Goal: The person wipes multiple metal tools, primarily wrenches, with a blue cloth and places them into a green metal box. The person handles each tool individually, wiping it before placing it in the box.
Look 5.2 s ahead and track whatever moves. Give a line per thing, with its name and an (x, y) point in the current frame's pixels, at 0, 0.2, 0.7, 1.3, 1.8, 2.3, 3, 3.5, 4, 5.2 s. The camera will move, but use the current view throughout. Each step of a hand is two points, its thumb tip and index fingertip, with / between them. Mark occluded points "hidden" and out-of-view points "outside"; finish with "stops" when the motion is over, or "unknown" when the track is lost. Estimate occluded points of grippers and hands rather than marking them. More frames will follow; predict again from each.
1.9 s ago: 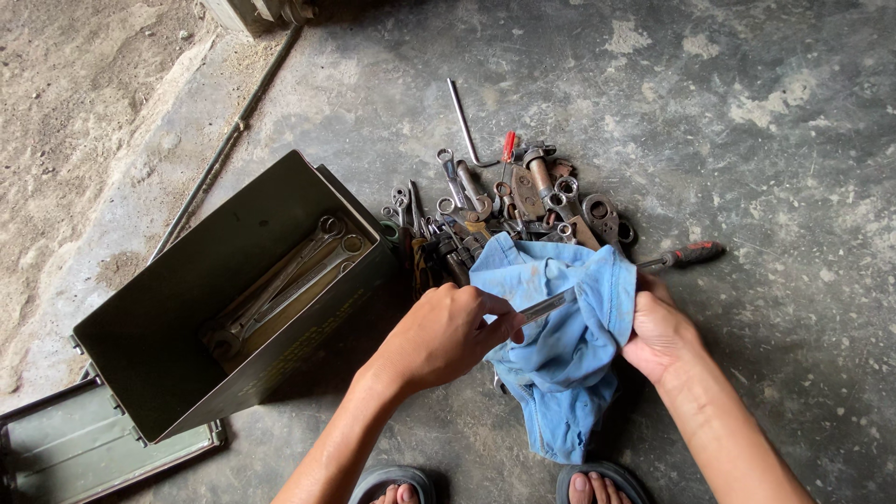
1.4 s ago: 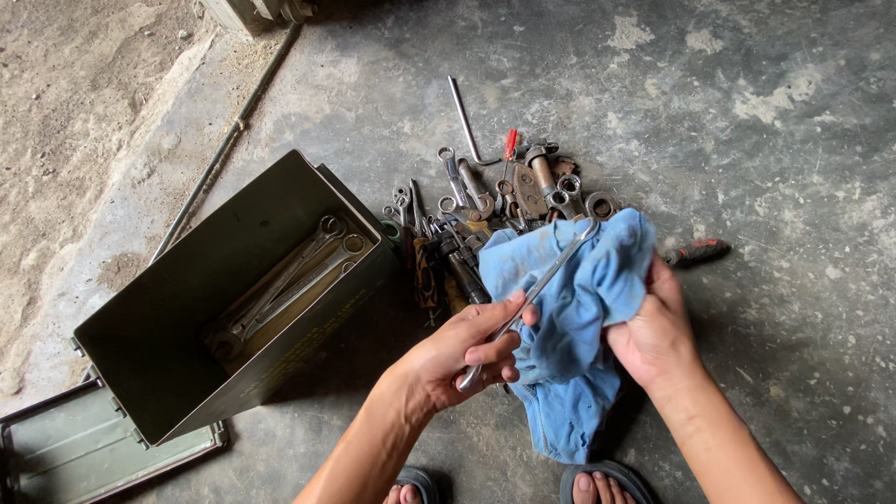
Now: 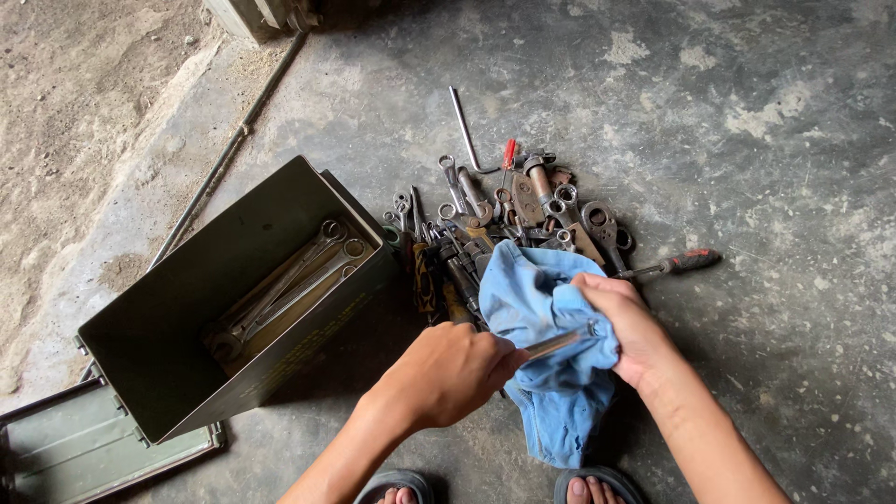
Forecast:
blue cloth: (552, 340) (543, 334) (546, 339) (541, 335) (540, 341) (535, 341) (533, 338) (538, 328) (539, 332) (545, 316)
silver combination wrench: (532, 353) (492, 302) (489, 260) (455, 252) (437, 240) (439, 245) (438, 237) (460, 257) (477, 267) (536, 262)
left hand: (521, 354)/(484, 374) (493, 310)/(475, 344) (491, 285)/(492, 291) (469, 264)/(482, 279) (461, 246)/(474, 247) (481, 243)/(490, 241) (470, 244)/(481, 241) (470, 256)/(477, 249) (476, 262)/(507, 263) (521, 268)/(507, 332)
right hand: (571, 286)/(565, 291) (581, 268)/(565, 243) (505, 302)/(489, 283) (509, 334)/(494, 318) (528, 297)/(523, 300) (528, 272)/(511, 268) (536, 278)/(526, 301) (530, 291)/(500, 285) (510, 299)/(499, 287) (531, 285)/(531, 281)

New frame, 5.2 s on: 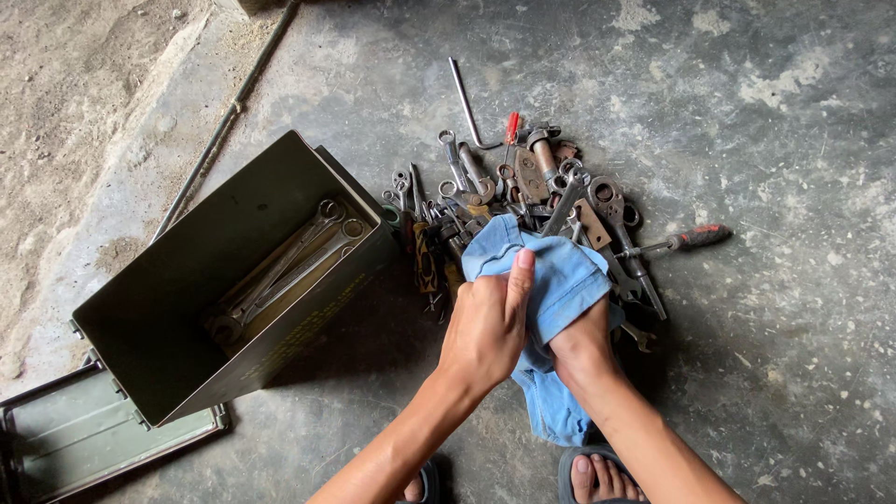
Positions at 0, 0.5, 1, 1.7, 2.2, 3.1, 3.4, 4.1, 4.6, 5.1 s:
blue cloth: (549, 301) (567, 292) (546, 294) (564, 287) (586, 282) (558, 313) (560, 310) (555, 320) (546, 304) (561, 292)
silver combination wrench: (539, 245) (554, 268) (536, 246) (581, 279) (567, 296) (495, 266) (501, 258) (497, 274) (543, 267) (593, 202)
left hand: (523, 252)/(509, 317) (549, 271)/(552, 308) (517, 259)/(517, 306) (574, 288)/(573, 340) (547, 292)/(552, 339) (454, 289)/(458, 276) (465, 269)/(456, 281) (462, 289)/(460, 287) (518, 298)/(518, 337) (519, 305)/(530, 319)
right hand: (534, 269)/(535, 265) (590, 210)/(589, 205) (531, 265)/(526, 262) (614, 200)/(601, 206) (634, 203)/(627, 195) (569, 261)/(567, 253) (580, 238)/(573, 234) (570, 273)/(574, 263) (556, 249)/(545, 255) (597, 211)/(579, 213)

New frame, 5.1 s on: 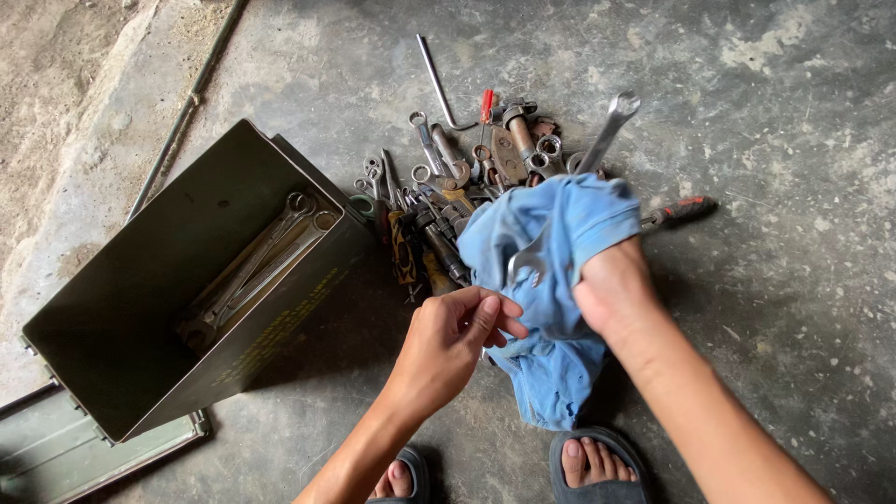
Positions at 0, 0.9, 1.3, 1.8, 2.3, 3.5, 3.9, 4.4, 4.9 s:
blue cloth: (546, 280) (521, 304) (521, 317) (517, 314) (516, 313) (519, 310) (527, 310) stops
silver combination wrench: (574, 185) (422, 238) (393, 234) (407, 252) (418, 256) (394, 235) (387, 236) (386, 232) (395, 221)
left hand: (502, 298)/(514, 311) (409, 218)/(428, 236) (376, 207)/(380, 225) (400, 225)/(388, 234) (411, 223)/(405, 241) (393, 215)/(383, 228) (387, 223)/(363, 223) (390, 218)/(370, 223) (394, 208)/(378, 219)
right hand: (579, 194)/(560, 198) (504, 309)/(475, 295) (525, 323)/(498, 309) (513, 317)/(487, 288) (513, 320)/(495, 286) (493, 333)/(489, 265) (539, 287)/(519, 265) (503, 311)/(499, 274) (542, 266)/(523, 246)

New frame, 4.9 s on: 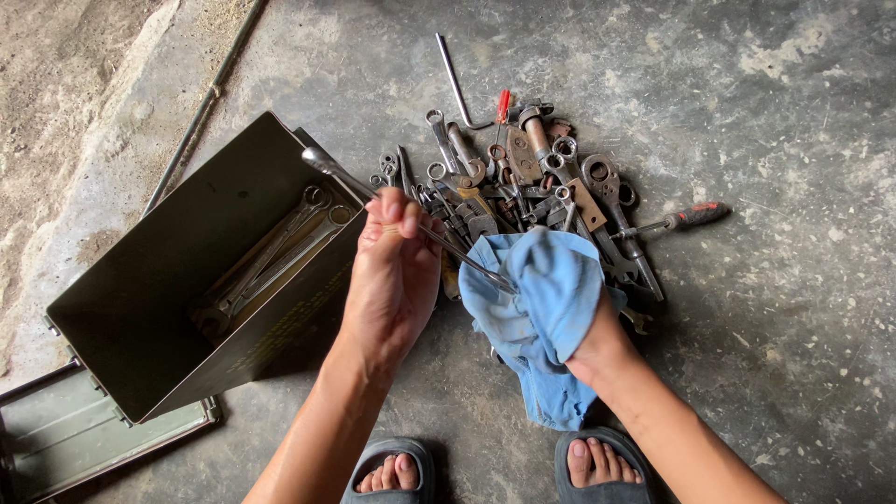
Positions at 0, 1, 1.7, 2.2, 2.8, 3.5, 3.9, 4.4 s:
silver combination wrench: (409, 218) (420, 216) (402, 209) (420, 202) (414, 205) (412, 196) (414, 195) (496, 286)
left hand: (408, 205)/(393, 216) (411, 206)/(435, 185) (433, 228)/(403, 218) (453, 227)/(435, 222) (449, 228)/(420, 213) (448, 228)/(423, 212) (450, 228)/(428, 211) (498, 261)/(505, 292)
right hand: (554, 267)/(535, 247) (529, 290)/(524, 265) (536, 289)/(508, 275) (551, 273)/(512, 274) (546, 275)/(512, 274) (547, 278)/(515, 278) (547, 279)/(516, 277) (573, 254)/(546, 250)

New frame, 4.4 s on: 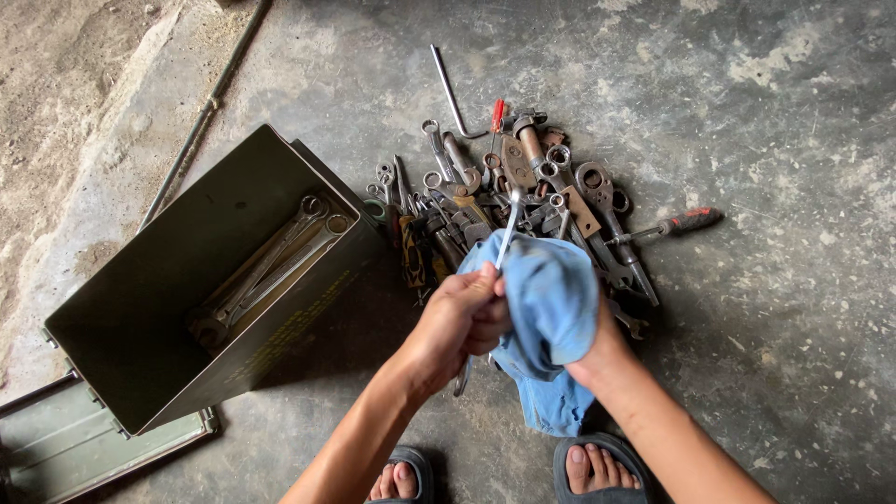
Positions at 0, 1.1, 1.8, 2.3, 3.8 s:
blue cloth: (539, 315) (528, 305) (583, 276) (628, 285) (736, 281)
silver combination wrench: (490, 291) (433, 279) (273, 296) (267, 290) hidden
left hand: (492, 266)/(499, 296) (424, 278)/(419, 279) (280, 296)/(275, 285) (245, 207)/(243, 201) (569, 297)/(579, 283)
right hand: (565, 258)/(539, 254) (567, 197)/(546, 212) (675, 170)/(611, 170) (780, 224)/(717, 213) (757, 228)/(757, 218)

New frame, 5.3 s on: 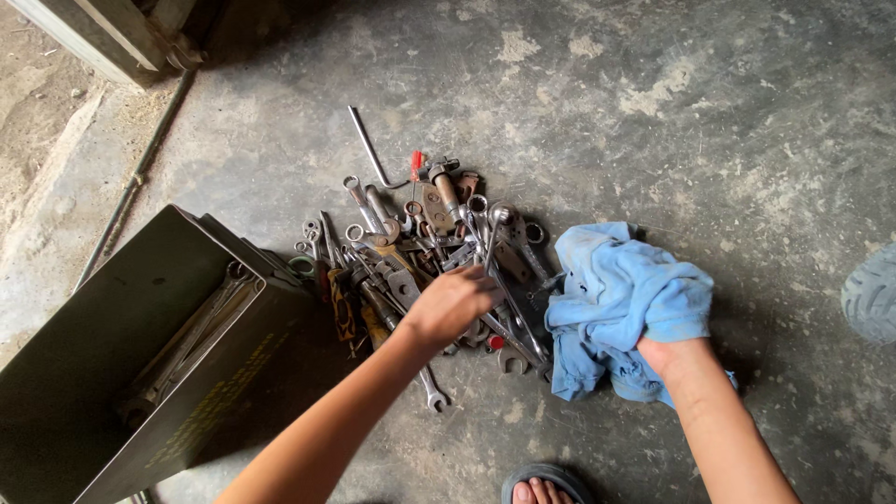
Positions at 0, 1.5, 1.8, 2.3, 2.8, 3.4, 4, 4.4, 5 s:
blue cloth: (627, 308) (527, 323) (536, 287) (500, 323) (533, 293) (525, 294) (513, 299) (530, 294) (502, 303)
large steel combination wrench: (493, 273) (474, 274) (476, 308) (444, 278) (442, 300) (426, 281) (393, 290) (440, 284) (386, 272)
left hand: (484, 293)/(501, 290) (448, 341)/(455, 353) (461, 361)/(466, 388) (420, 334)/(421, 358) (367, 356)/(386, 340) (336, 344)/(362, 318) (300, 323)/(330, 308) (350, 346)/(376, 311) (323, 263)/(324, 276)
right hand: (629, 268)/(615, 257) (471, 299)/(462, 296) (494, 262)/(494, 256) (431, 324)/(437, 317) (533, 260)/(527, 260) (501, 256)/(502, 250) (502, 278)/(505, 267) (513, 252)/(512, 243) (471, 280)/(475, 262)

